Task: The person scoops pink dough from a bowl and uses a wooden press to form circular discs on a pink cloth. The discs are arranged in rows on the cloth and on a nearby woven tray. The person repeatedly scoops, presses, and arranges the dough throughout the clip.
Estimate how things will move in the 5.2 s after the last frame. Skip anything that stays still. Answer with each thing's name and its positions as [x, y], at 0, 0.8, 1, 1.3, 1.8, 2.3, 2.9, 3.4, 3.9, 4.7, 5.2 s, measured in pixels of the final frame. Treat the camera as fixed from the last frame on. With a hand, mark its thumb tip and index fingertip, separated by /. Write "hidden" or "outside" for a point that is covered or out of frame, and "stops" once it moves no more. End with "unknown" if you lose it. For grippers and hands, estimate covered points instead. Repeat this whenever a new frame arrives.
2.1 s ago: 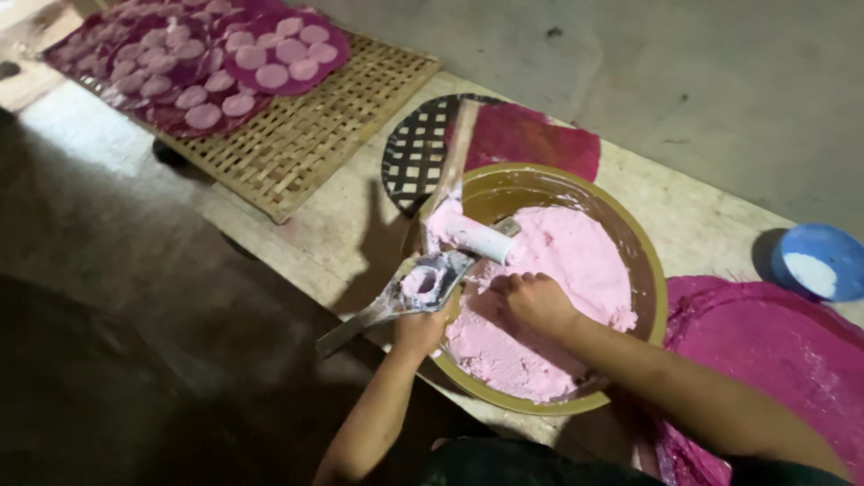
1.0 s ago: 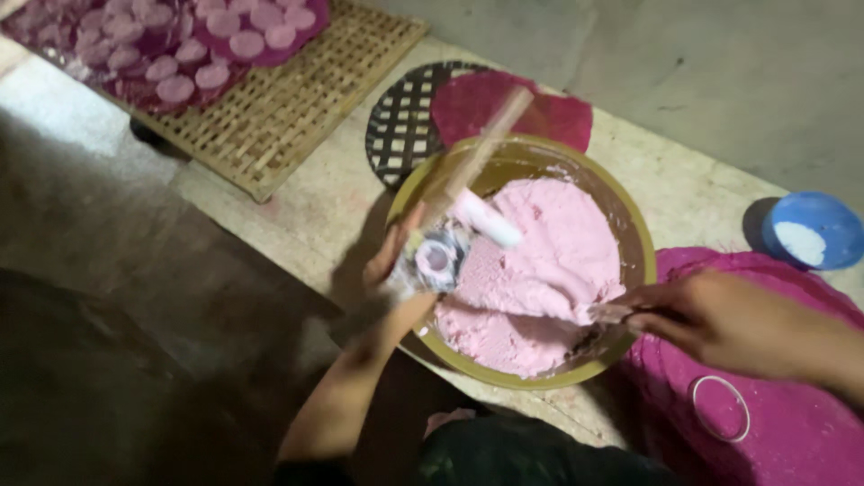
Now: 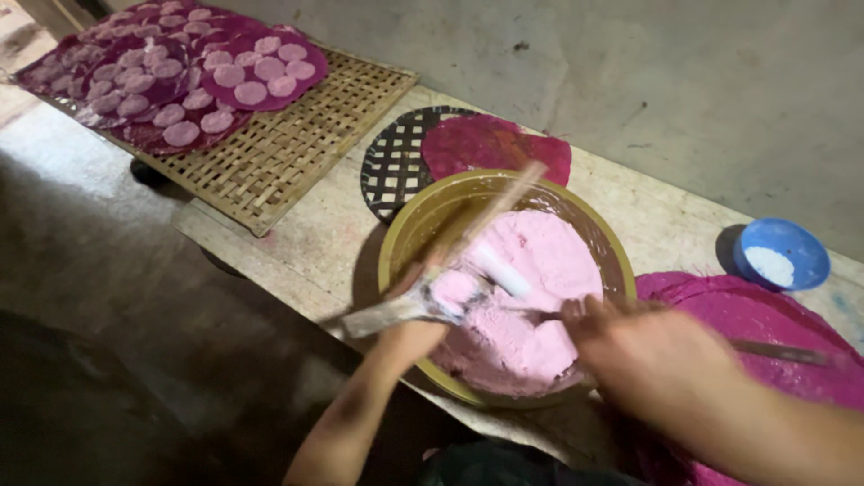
wooden dough press with brass barrel: [455, 283] [452, 237] [482, 272] [463, 289] [468, 299] [436, 255] [804, 471] outside outside [825, 449] [808, 461]
wooden-handled knife: [635, 331] [536, 312] [576, 287] [583, 306] [579, 324] [517, 348] [533, 296] stops
left hand: [452, 293]/[447, 263] [459, 241]/[418, 189] [471, 279]/[459, 231] [473, 309]/[467, 260] [469, 301]/[466, 254] [443, 286]/[410, 216] outside outside outside [693, 350]/[711, 343] [691, 357]/[705, 358]
right hand: [608, 351]/[581, 317] [544, 327]/[531, 306] [557, 309]/[543, 296] [556, 335]/[537, 310] [544, 343]/[536, 327] [529, 366]/[515, 349] outside outside outside outside outside

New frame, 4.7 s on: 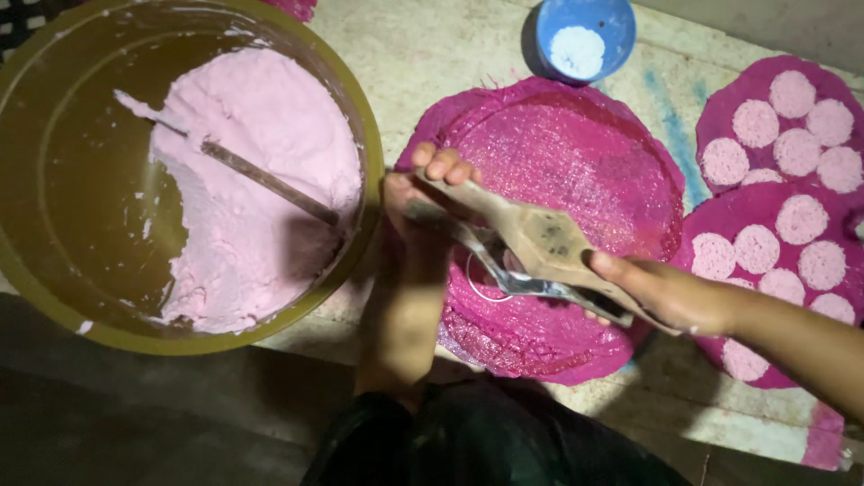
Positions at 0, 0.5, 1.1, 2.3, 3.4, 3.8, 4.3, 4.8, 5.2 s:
wooden dough press with brass barrel: [533, 250] [533, 257] [520, 259] [681, 307] [690, 314] [666, 312] [543, 264] [625, 248] [647, 232]
white ring mold: [491, 274] [491, 274] [491, 274] [493, 280] [487, 236] [482, 254] stops
olive plastic basin of pink dough: [182, 169] [182, 169] [182, 169] [182, 169] [182, 169] [182, 169] [182, 169] [173, 170] [119, 161]
left hand: [399, 183]/[420, 166] [429, 179]/[438, 178] [416, 174]/[434, 172] [487, 312]/[493, 231] [456, 266]/[464, 242] [382, 290]/[375, 270] [380, 226]/[453, 158] [328, 300]/[323, 274] [164, 333]/[167, 320]
right hand: [596, 258]/[578, 304] [585, 269]/[593, 312] [570, 272]/[559, 312] [706, 388]/[674, 326] [717, 394]/[669, 336] [693, 393]/[641, 332] [607, 312]/[574, 334] [685, 307]/[615, 292] [705, 303]/[622, 262]

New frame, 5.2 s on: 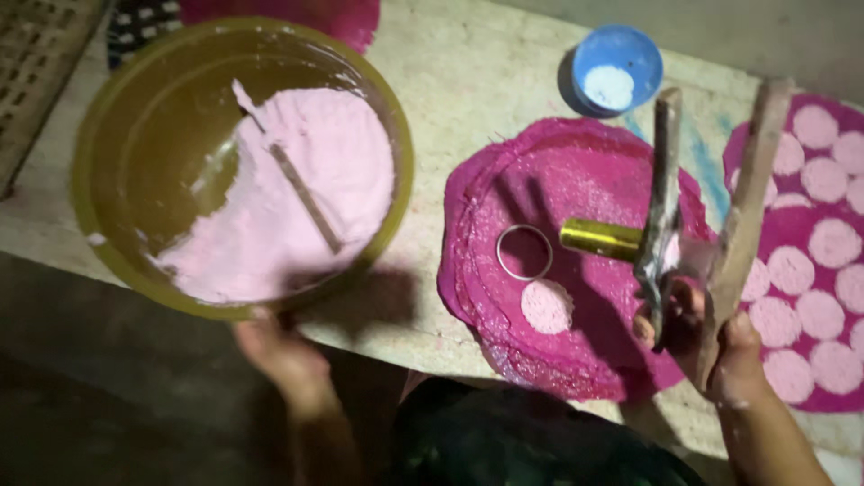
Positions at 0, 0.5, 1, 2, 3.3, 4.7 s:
wooden dough press with brass barrel: [689, 254] [592, 264] [556, 248] [541, 249] [697, 292] [513, 396]
white ring mold: [524, 252] [524, 252] [524, 252] [524, 252] [533, 269] [557, 183]
left hand: [245, 316]/[244, 309] [420, 227]/[476, 204] [454, 175]/[477, 186] [454, 179]/[472, 191] [526, 299]/[541, 231] [444, 391]/[439, 383]
right hand: [747, 314]/[665, 285] [665, 293]/[622, 328] [603, 258]/[601, 285] [586, 262]/[590, 291] [748, 353]/[683, 331] outside/[791, 485]

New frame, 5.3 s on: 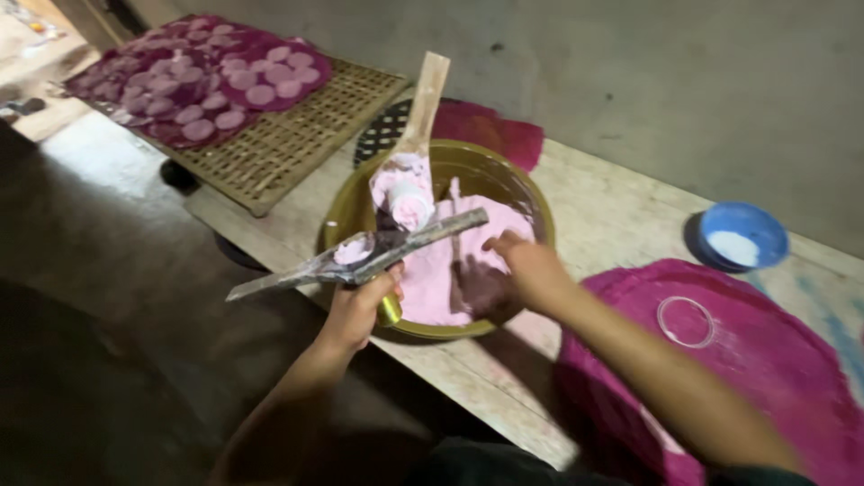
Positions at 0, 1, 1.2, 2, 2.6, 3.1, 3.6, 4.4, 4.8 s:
wooden dough press with brass barrel: [382, 229] [387, 227] [379, 206] [402, 221] [402, 230] [426, 213] [419, 199] [418, 205] [415, 234]
wooden-handled knife: [456, 246] [504, 187] [498, 210] [493, 234] [518, 233] [531, 233] [501, 229] [506, 230] [551, 255]
left hand: [396, 276]/[401, 274] [374, 274]/[386, 268] [382, 251]/[391, 246] [401, 263]/[418, 246] [385, 277]/[397, 255] [429, 241]/[414, 187] [436, 226]/[398, 173] [434, 235]/[407, 188] [410, 275]/[414, 262]
right hand: [491, 271]/[482, 246] [520, 213]/[492, 174] [514, 245]/[488, 198] [502, 246]/[491, 215] [523, 246]/[510, 219] [532, 252]/[533, 226] [521, 260]/[500, 218] [517, 253]/[502, 217] [551, 268]/[535, 244]

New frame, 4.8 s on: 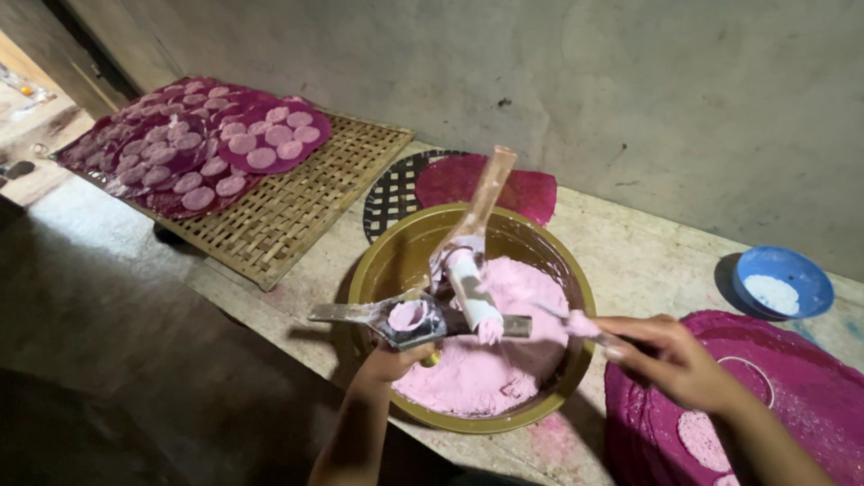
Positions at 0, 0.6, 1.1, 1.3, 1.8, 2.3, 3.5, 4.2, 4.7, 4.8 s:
wooden dough press with brass barrel: [435, 300] [436, 303] [355, 282] [375, 292] [380, 277] [353, 292] [351, 284] [437, 308] [432, 306] [436, 315]
wooden-handled knife: [601, 335] [582, 328] [541, 332] [555, 329] [533, 349] [545, 324] [501, 384] [553, 313] [578, 329] [579, 324]
left hand: [433, 346]/[436, 330] [436, 358]/[446, 336] [377, 323]/[380, 294] [377, 343]/[395, 293] [394, 324]/[410, 293] [389, 326]/[385, 306] [379, 311]/[360, 287] [440, 310]/[426, 265] [450, 330]/[442, 295] [452, 323]/[447, 282]
right hand: [604, 351]/[579, 321] [581, 341]/[566, 311] [551, 339]/[521, 315] [573, 347]/[564, 329] [563, 375]/[528, 336] [566, 350]/[538, 317] [519, 407]/[493, 371] [550, 323]/[522, 309] [593, 350]/[557, 318] [585, 341]/[557, 320]

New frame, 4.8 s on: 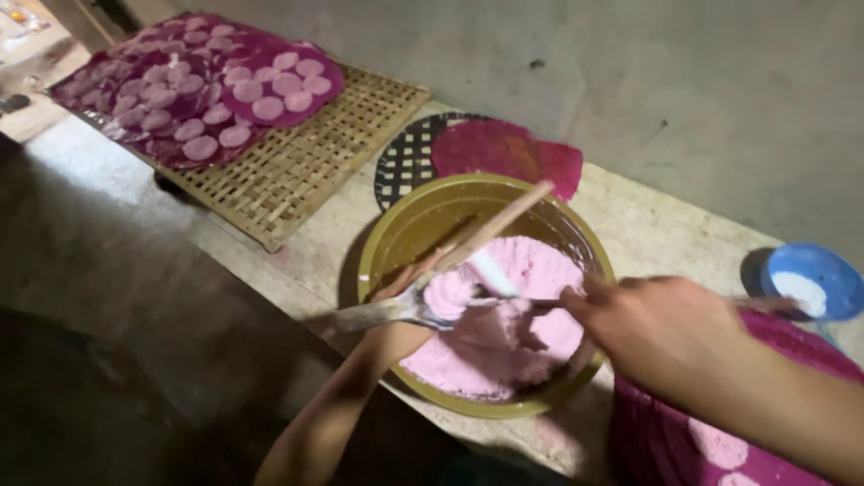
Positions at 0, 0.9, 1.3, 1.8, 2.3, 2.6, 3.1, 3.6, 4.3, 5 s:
wooden dough press with brass barrel: [443, 286] [420, 271] [439, 284] [404, 255] [398, 227] [372, 204] outside outside outside outside
wooden-handled knife: [594, 304] [565, 301] [536, 310] [478, 321] [481, 305] [476, 309] [449, 318] stops
left hand: [459, 295]/[456, 252] [433, 279]/[417, 229] [439, 283]/[425, 239] [418, 257]/[382, 220] [419, 247]/[374, 198] [393, 246]/[396, 232] outside/[637, 477] outside [661, 355]/[635, 334] [725, 387]/[721, 381]
right hand: [604, 323]/[575, 300] [585, 323]/[564, 298] [534, 324]/[520, 301] [488, 334]/[471, 300] [492, 321]/[476, 295] [500, 317]/[483, 278] outside outside outside outside

